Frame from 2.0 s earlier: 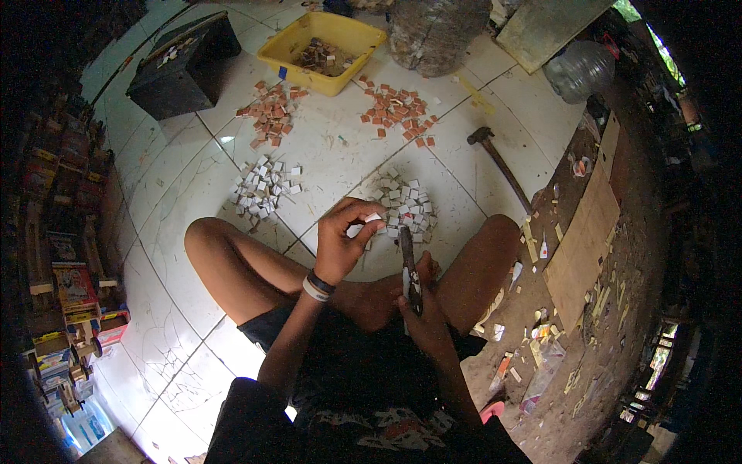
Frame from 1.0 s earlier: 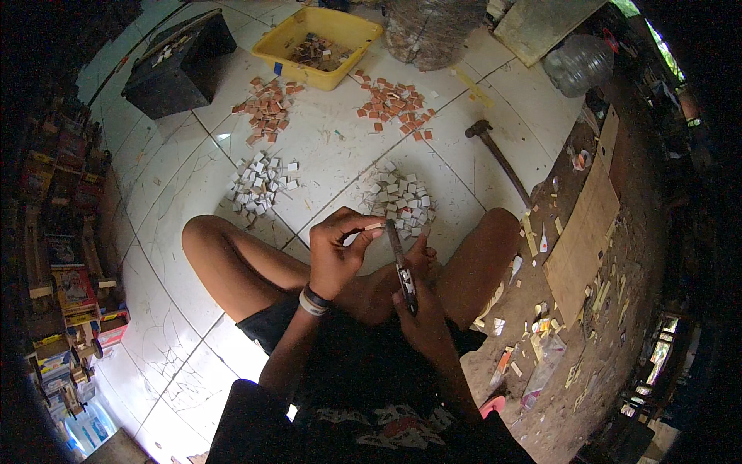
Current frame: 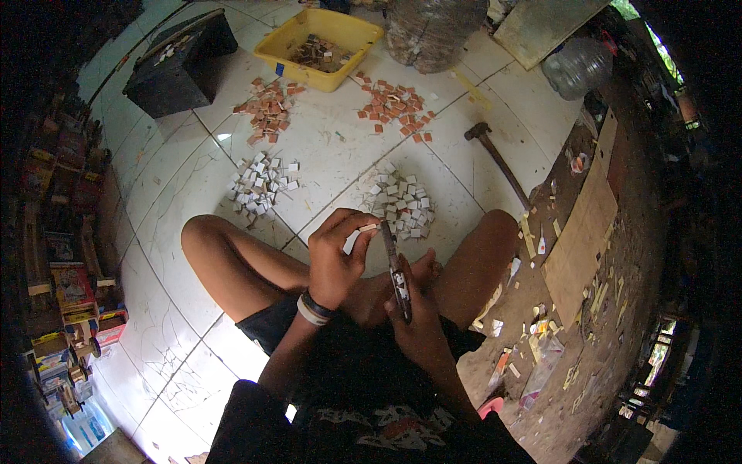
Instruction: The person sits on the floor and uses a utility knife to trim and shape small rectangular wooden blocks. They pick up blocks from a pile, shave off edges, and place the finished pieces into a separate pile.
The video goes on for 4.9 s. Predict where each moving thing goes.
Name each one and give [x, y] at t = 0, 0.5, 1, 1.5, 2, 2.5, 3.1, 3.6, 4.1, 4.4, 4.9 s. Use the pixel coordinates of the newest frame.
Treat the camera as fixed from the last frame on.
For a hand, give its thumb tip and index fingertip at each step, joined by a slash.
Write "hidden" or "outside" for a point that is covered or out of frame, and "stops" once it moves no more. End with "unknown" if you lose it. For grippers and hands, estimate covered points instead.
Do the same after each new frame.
small white block with wire: [368, 227] [361, 229] [341, 220] [350, 226] [350, 226] [350, 231] [347, 227] [357, 227] [364, 220] [375, 231] [375, 231]
left hand: [371, 231]/[373, 218] [363, 228]/[368, 219] [335, 214]/[342, 208] [346, 219]/[352, 216] [350, 221]/[356, 218] [349, 225]/[355, 224] [370, 231]/[374, 217] [368, 233]/[377, 224] [366, 230]/[371, 222] [377, 240]/[380, 229] [376, 241]/[380, 227]
right hand: [389, 300]/[400, 259] [371, 305]/[384, 259] [394, 286]/[404, 246] [396, 296]/[396, 255] [394, 296]/[396, 255] [393, 299]/[395, 259] [388, 306]/[394, 262] [385, 332]/[382, 305] [391, 320]/[409, 273] [392, 323]/[404, 277] [387, 321]/[395, 280]

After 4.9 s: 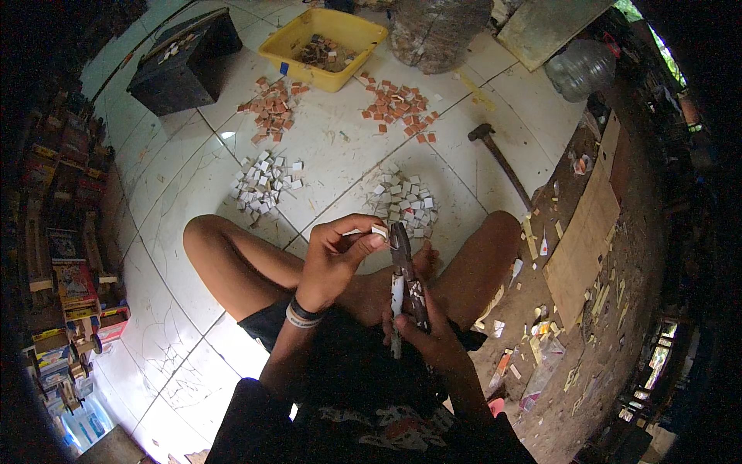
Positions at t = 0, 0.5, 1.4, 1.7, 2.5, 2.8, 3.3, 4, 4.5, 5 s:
metal pliers: [406, 282] [406, 282] [447, 271] [465, 279] [469, 269] [465, 268] [464, 267] [460, 251] [465, 244] [465, 243]
small white block with wire: [379, 231] [381, 233] [381, 222] [393, 190] [368, 159] hidden hidden hidden hidden hidden
left hand: [380, 240]/[384, 227] [381, 242]/[385, 227] [382, 230]/[383, 222] [393, 197]/[393, 195] [378, 153]/[377, 148] [415, 128]/[419, 115] [447, 98]/[451, 83] [398, 109]/[403, 99] [385, 196]/[383, 186] [379, 187]/[378, 181]
right hand: [390, 320]/[398, 280] [393, 320]/[402, 279] [426, 289]/[440, 262] [448, 299]/[458, 283] [448, 287]/[456, 272] [445, 273]/[455, 260] [458, 245]/[467, 237] [462, 226]/[472, 217] stops

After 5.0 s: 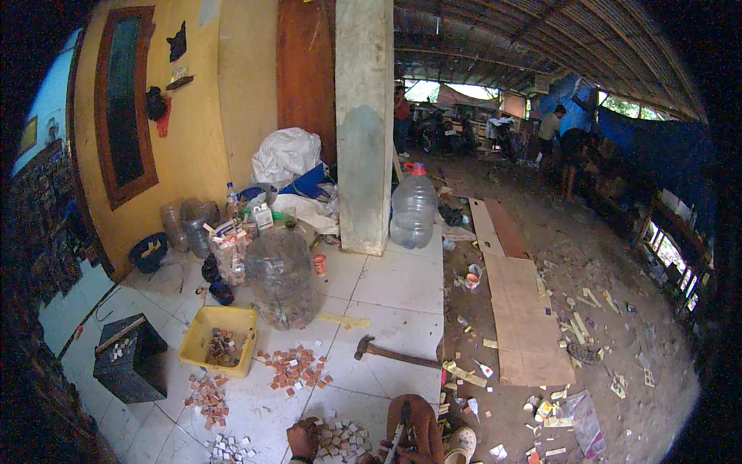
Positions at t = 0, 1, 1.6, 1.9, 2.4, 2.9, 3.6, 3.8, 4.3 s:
metal pliers: [401, 432] [396, 436] [392, 441] [374, 449] outside outside stops
small white block with wire: hidden [303, 429] [297, 443] [298, 447] [283, 437] [291, 450] stops
left hand: [318, 430]/[315, 426] [307, 430]/[303, 428] [295, 443]/[292, 442] [295, 446]/[296, 447] [288, 438]/[283, 426] [293, 450]/[282, 436] [298, 449]/[279, 427] [298, 449]/[281, 426] [295, 450]/[293, 442]
right hand: [389, 424]/[399, 408] [391, 433]/[403, 415] [388, 439]/[401, 419] [382, 446]/[394, 425] outside/[358, 455] outside/[341, 463] outside/[342, 458] outside/[343, 458] outside

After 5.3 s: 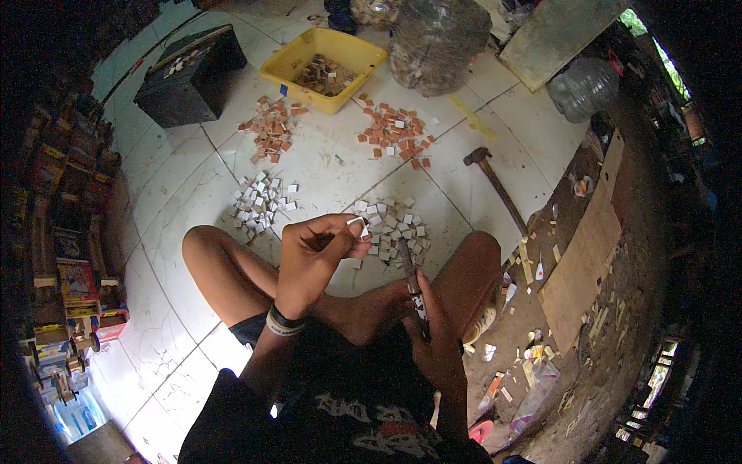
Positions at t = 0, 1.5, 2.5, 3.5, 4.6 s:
metal pliers: [414, 290] [408, 307] [410, 311] [395, 316] [416, 317]
small white block with wire: [359, 225] [372, 244] [391, 252] [390, 270] hidden
left hand: [355, 226]/[362, 222] [393, 258]/[396, 242] [394, 256]/[397, 247] [391, 275]/[396, 266] [365, 259]/[360, 245]
right hand: [403, 315]/[421, 273] [396, 344]/[416, 289] [398, 352]/[420, 300] [377, 343]/[379, 332] [407, 335]/[411, 317]

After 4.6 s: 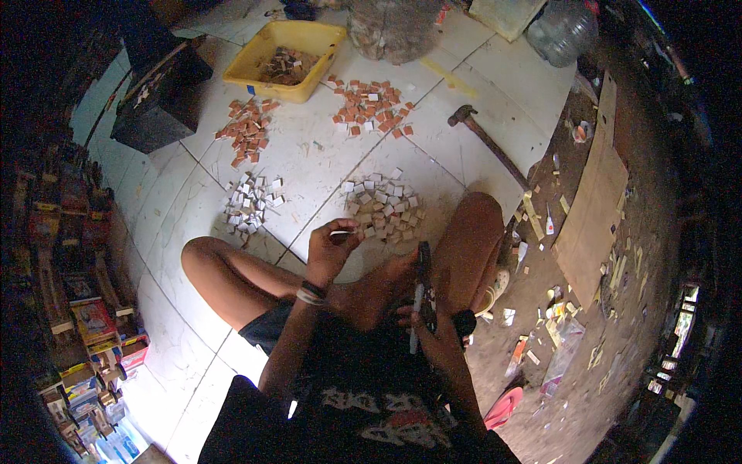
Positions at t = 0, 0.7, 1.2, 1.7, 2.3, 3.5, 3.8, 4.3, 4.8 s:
metal pliers: [422, 292] [409, 285] [410, 287] [402, 290] [404, 295] [427, 257] [417, 280] [409, 283] [412, 287]
small white block with wire: [342, 233] [381, 240] [385, 241] [374, 254] [372, 256] [342, 226] [352, 227] [360, 230] [362, 227]
left hand: [361, 240]/[353, 227] [384, 247]/[373, 233] [389, 250]/[375, 240] [378, 255]/[375, 239] [375, 260]/[372, 241] [345, 231]/[347, 224] [354, 230]/[357, 227] [356, 229]/[363, 224] [361, 230]/[368, 220]
right hand: [414, 312]/[417, 293] [402, 302]/[409, 277] [401, 307]/[410, 284] [389, 321]/[406, 280] [393, 314]/[413, 271] [418, 287]/[435, 239] [418, 307]/[425, 257] [408, 310]/[416, 261] [411, 309]/[420, 261]

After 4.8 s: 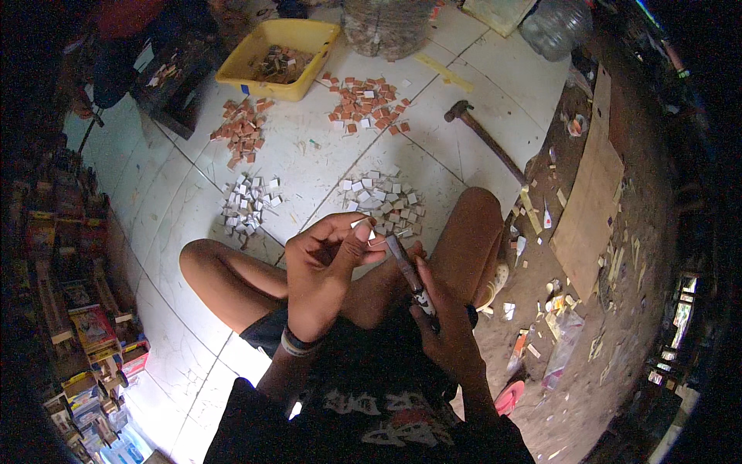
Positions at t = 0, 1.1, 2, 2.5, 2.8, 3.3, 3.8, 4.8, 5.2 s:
metal pliers: [414, 284] [413, 287] [414, 291] [405, 292] [407, 291] [410, 292] [408, 295] [409, 296] [408, 308]
small white block with wire: [364, 226] [361, 232] [356, 234] [355, 237] [354, 237] [352, 237] [353, 240] [347, 244] [360, 245]
left hand: [362, 229]/[369, 219] [361, 234]/[367, 228] [358, 235]/[363, 228] [355, 239]/[360, 231] [355, 238]/[361, 231] [352, 239]/[357, 232] [354, 240]/[359, 235] [375, 245]/[371, 219] [381, 259]/[385, 241]
right hand: [414, 306]/[421, 259] [409, 314]/[421, 266] [407, 318]/[420, 271] [401, 317]/[412, 271] [402, 320]/[412, 273] [403, 320]/[415, 275] [403, 321]/[415, 275] [402, 322]/[414, 275] [396, 348]/[398, 326]

